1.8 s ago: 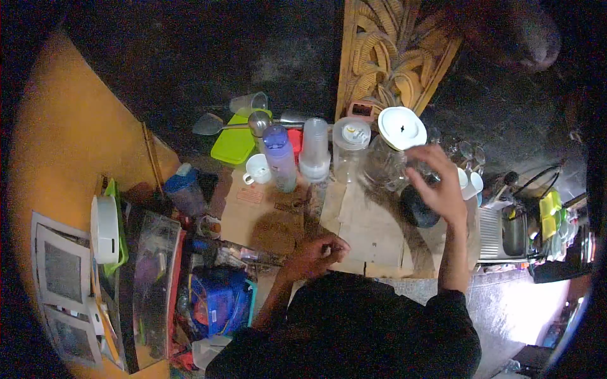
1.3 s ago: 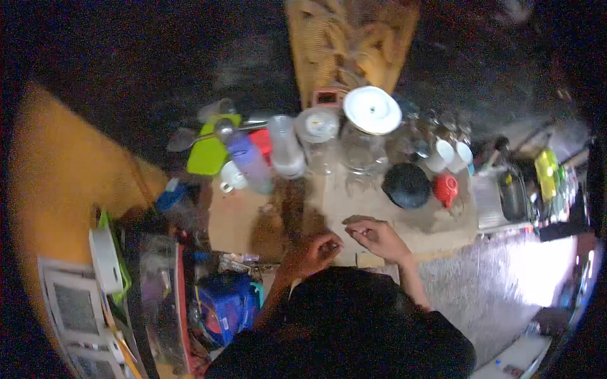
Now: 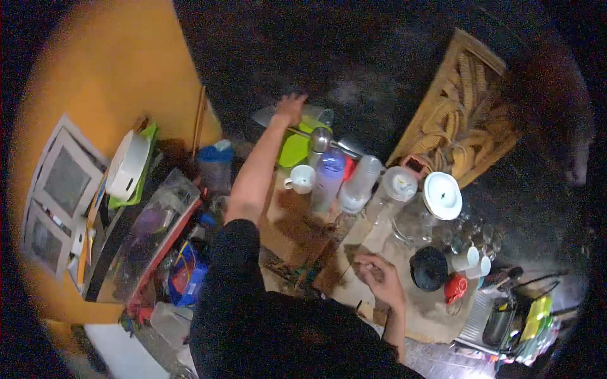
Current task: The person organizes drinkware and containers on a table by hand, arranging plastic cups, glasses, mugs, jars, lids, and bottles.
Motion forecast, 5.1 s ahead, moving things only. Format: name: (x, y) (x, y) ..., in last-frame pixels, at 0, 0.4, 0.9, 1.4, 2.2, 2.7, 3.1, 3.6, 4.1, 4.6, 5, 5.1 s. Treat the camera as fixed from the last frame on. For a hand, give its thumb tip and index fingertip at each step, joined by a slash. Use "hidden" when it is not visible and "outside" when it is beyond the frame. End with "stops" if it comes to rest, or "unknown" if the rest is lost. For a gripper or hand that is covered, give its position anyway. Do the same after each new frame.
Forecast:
clear plastic cup: (317, 117) (318, 119) (330, 94) (381, 144) (380, 178) (371, 174) (372, 174) (369, 177) (369, 175) (366, 170) stops
left hand: (298, 117)/(303, 95) (302, 122)/(307, 103) (311, 101)/(317, 82) (364, 132)/(384, 117) (382, 174)/(388, 147) (358, 171)/(381, 159) (375, 172)/(381, 155) (370, 174)/(377, 158) (364, 172)/(384, 161) (382, 207)/(378, 207) (383, 288)/(385, 281) (380, 290)/(383, 282)
right hand: (361, 270)/(358, 258) (367, 278)/(364, 269) (367, 287)/(365, 277) (365, 296)/(364, 283) (367, 297)/(369, 284) (367, 303)/(368, 290) (368, 305)/(370, 292) (365, 301)/(369, 288) (366, 307)/(371, 289) (387, 301)/(394, 289) (397, 295)/(398, 288) (415, 294)/(418, 287)

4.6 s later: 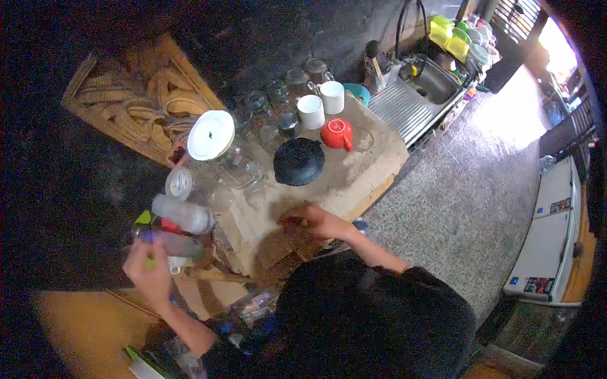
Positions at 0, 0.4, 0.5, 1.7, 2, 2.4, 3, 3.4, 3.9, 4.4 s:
left hand: (155, 242)/(157, 243) (268, 239)/(264, 233) (276, 238)/(271, 231) (299, 184)/(285, 173) (298, 185)/(289, 175) (300, 186)/(292, 178) (278, 218)/(277, 220) (272, 242)/(269, 239) (255, 251)/(254, 251) (236, 274)/(235, 273)
right hand: (301, 228)/(291, 216) (293, 220)/(287, 215) (300, 200)/(296, 192) (321, 177)/(317, 158) (323, 172)/(320, 154) (323, 173)/(321, 156) (315, 188)/(309, 180) (285, 223)/(277, 222) (261, 233)/(255, 233) (267, 227)/(263, 229)

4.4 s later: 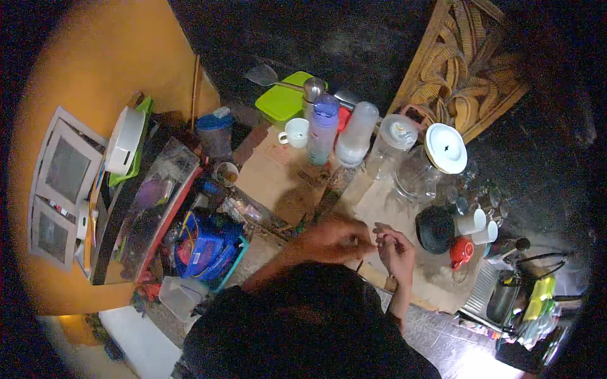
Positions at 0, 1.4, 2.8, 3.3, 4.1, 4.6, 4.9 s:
small white mug: (296, 133) (368, 183) (482, 263) (480, 261) stops
left hand: (371, 247)/(365, 241) (344, 210)/(357, 199) (385, 245)/(389, 231) (377, 244)/(381, 231) (386, 233)/(384, 229) (372, 249)/(367, 244) (324, 127)/(310, 100)
right hand: (388, 236)/(383, 232) (380, 227)/(376, 218) (476, 263)/(493, 265) (475, 266)/(489, 268) (413, 245)/(412, 239) (386, 229)/(383, 224) (383, 227)/(381, 222)

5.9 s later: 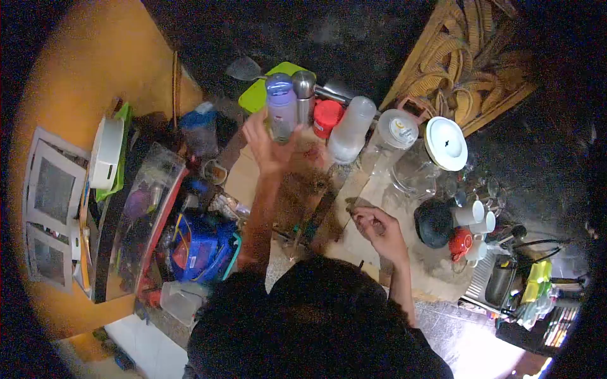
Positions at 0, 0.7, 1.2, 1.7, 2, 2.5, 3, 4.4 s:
large red mug: (327, 117) (327, 117) (334, 120) (353, 91) (390, 60) (400, 207) (420, 232) (459, 262)
left hand: (297, 124)/(265, 105) (330, 113)/(336, 105) (336, 104)/(339, 97) (338, 89)/(356, 67) (368, 83)/(372, 21) (394, 194)/(392, 175) (417, 234)/(405, 215) (399, 241)/(397, 228)
right hand: (362, 220)/(358, 210) (372, 239)/(369, 229) (368, 244)/(365, 234) (363, 247)/(361, 237) (370, 247)/(368, 235) (402, 247)/(404, 229) (407, 267)/(417, 258) (456, 280)/(448, 281)

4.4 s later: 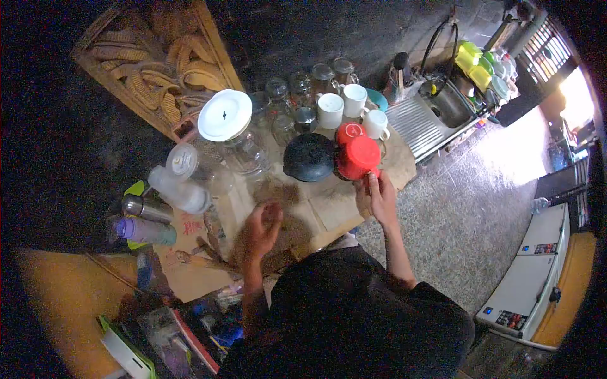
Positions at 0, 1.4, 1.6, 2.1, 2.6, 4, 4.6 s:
black bowl: (309, 157) (291, 189) (293, 187) (294, 178) stops
large red mug: (358, 157) (323, 139) stops
left hand: (282, 213)/(275, 205) (309, 210)/(272, 185) (300, 209)/(271, 184) (298, 205)/(275, 183) (253, 240)/(249, 235) (260, 278)/(258, 275) (319, 267)/(317, 270)
right hand: (371, 174)/(370, 179) (329, 158)/(332, 154) (336, 165)/(341, 154) (317, 194)/(314, 184) (281, 207)/(277, 206) (249, 263)/(247, 259) (334, 212)/(330, 210)

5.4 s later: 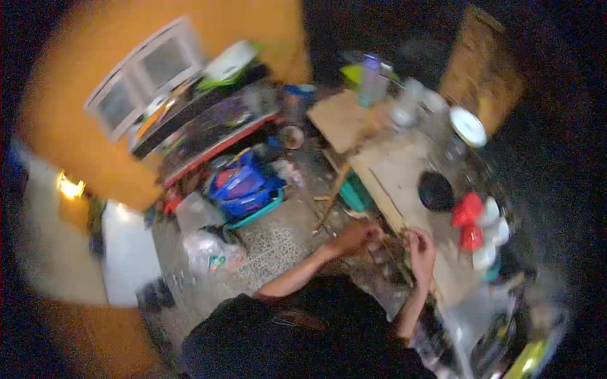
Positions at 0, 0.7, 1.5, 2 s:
left hand: (377, 236)/(377, 234) (364, 278)/(364, 274) outside outside
right hand: (412, 233)/(410, 229) (375, 315)/(376, 311) outside outside

